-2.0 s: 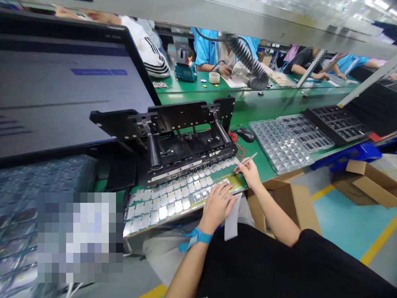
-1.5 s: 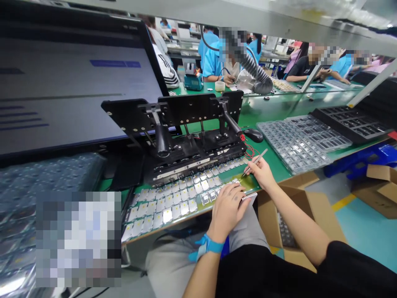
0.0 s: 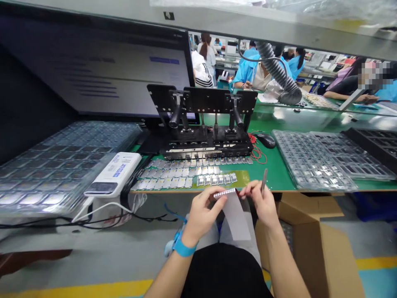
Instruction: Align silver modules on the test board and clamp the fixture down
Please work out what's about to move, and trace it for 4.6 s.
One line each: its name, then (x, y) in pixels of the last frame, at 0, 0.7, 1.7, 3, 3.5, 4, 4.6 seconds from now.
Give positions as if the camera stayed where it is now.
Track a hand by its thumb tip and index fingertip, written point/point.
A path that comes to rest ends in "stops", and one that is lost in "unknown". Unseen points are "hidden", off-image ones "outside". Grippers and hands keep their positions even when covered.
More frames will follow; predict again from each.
metal tweezers: (264, 182) (300, 174) (268, 164) stops
white label backing strip: (236, 215) (275, 177) (269, 156) (271, 162) stops
left hand: (223, 196)/(224, 191) (194, 207)/(197, 197) (193, 183)/(195, 178) (193, 184)/(196, 180) (195, 188)/(198, 182) stops
right hand: (251, 188)/(250, 193) (279, 177)/(292, 183) (263, 165)/(267, 166) unknown

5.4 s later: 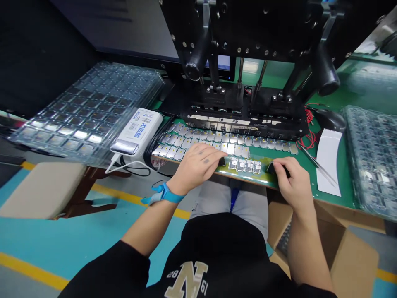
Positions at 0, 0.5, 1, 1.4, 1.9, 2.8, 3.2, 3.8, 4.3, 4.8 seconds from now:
left hand: (218, 159)/(227, 156) (221, 167)/(224, 164) (232, 176)/(236, 166) (230, 164)/(234, 161) (231, 168)/(234, 163) (240, 168)/(249, 162) (239, 168)/(246, 164) (233, 181)/(240, 171) (233, 184)/(240, 173) (231, 184)/(240, 173)
right hand: (274, 166)/(270, 167) (267, 170)/(264, 166) (258, 177)/(255, 167) (269, 165)/(265, 166) (260, 167)/(258, 161) (254, 168)/(250, 166) (253, 166)/(250, 162) (252, 178)/(248, 171) (246, 187)/(244, 173) (249, 187)/(250, 172)

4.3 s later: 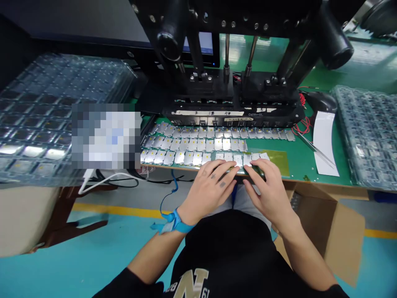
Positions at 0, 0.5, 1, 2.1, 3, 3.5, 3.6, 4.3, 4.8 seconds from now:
metal tweezers: (313, 147) (313, 147) (313, 147) (329, 139) (296, 135) stops
left hand: (234, 180)/(241, 168) (232, 180)/(240, 168) (230, 178)/(238, 167) (235, 181)/(248, 167) (260, 181)/(266, 169) stops
right hand: (248, 181)/(244, 167) (251, 181)/(250, 165) (250, 180)/(249, 165) (327, 148)/(324, 142) (276, 138)/(282, 139) (275, 137)/(281, 140) (275, 138)/(280, 140) (274, 139)/(281, 139) (280, 137)/(293, 134)

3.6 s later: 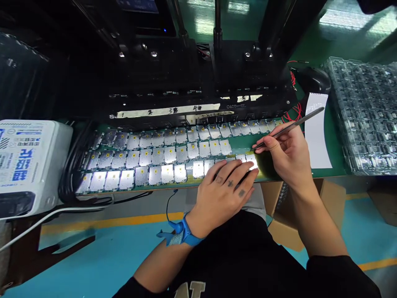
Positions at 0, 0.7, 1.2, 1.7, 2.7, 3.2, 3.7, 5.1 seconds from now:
right hand: (264, 136)/(270, 136) (263, 137)/(271, 136) (270, 135)/(285, 129) (266, 140)/(281, 128) (266, 139)/(279, 130) (266, 139)/(282, 130) (268, 137)/(286, 126) (267, 136)/(283, 127)

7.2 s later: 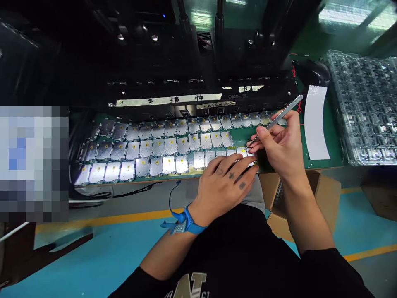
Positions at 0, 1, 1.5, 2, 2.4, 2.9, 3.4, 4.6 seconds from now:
metal tweezers: (275, 121) (281, 123) (277, 121) (264, 123) (263, 122) (267, 123) (295, 115) (285, 121)
left hand: (251, 177)/(257, 167) (250, 177)/(257, 168) (236, 180)/(242, 171) (236, 177)/(242, 169) (237, 177)/(241, 169) (236, 177)/(242, 169) (260, 184)/(263, 164) (221, 171)/(230, 160)
right hand: (257, 128)/(269, 118) (262, 127)/(276, 119) (255, 128)/(273, 118) (243, 128)/(261, 121) (242, 129)/(259, 121) (250, 126)/(265, 120) (279, 117)/(291, 106) (262, 129)/(278, 118)

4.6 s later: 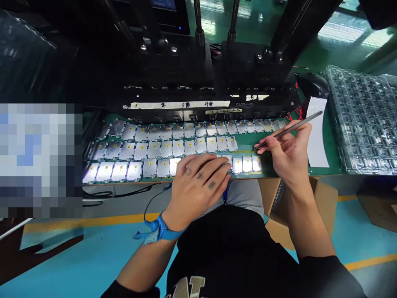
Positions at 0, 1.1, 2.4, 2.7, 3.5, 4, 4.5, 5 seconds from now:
metal tweezers: (288, 130) (289, 129) (259, 129) (259, 130) (261, 131) (302, 131) (288, 129) (286, 129)
left hand: (225, 174)/(234, 164) (227, 172)/(231, 164) (226, 173)/(231, 168) (226, 173)/(232, 168) (226, 173)/(232, 169) (225, 173)/(233, 168) (225, 178)/(233, 173) (212, 177)/(219, 167)
right hand: (267, 136)/(281, 126) (268, 135)/(287, 128) (237, 139)/(256, 129) (236, 139)/(255, 129) (238, 139)/(255, 129) (277, 134)/(297, 124) (267, 134)/(282, 128) (263, 135)/(279, 129)

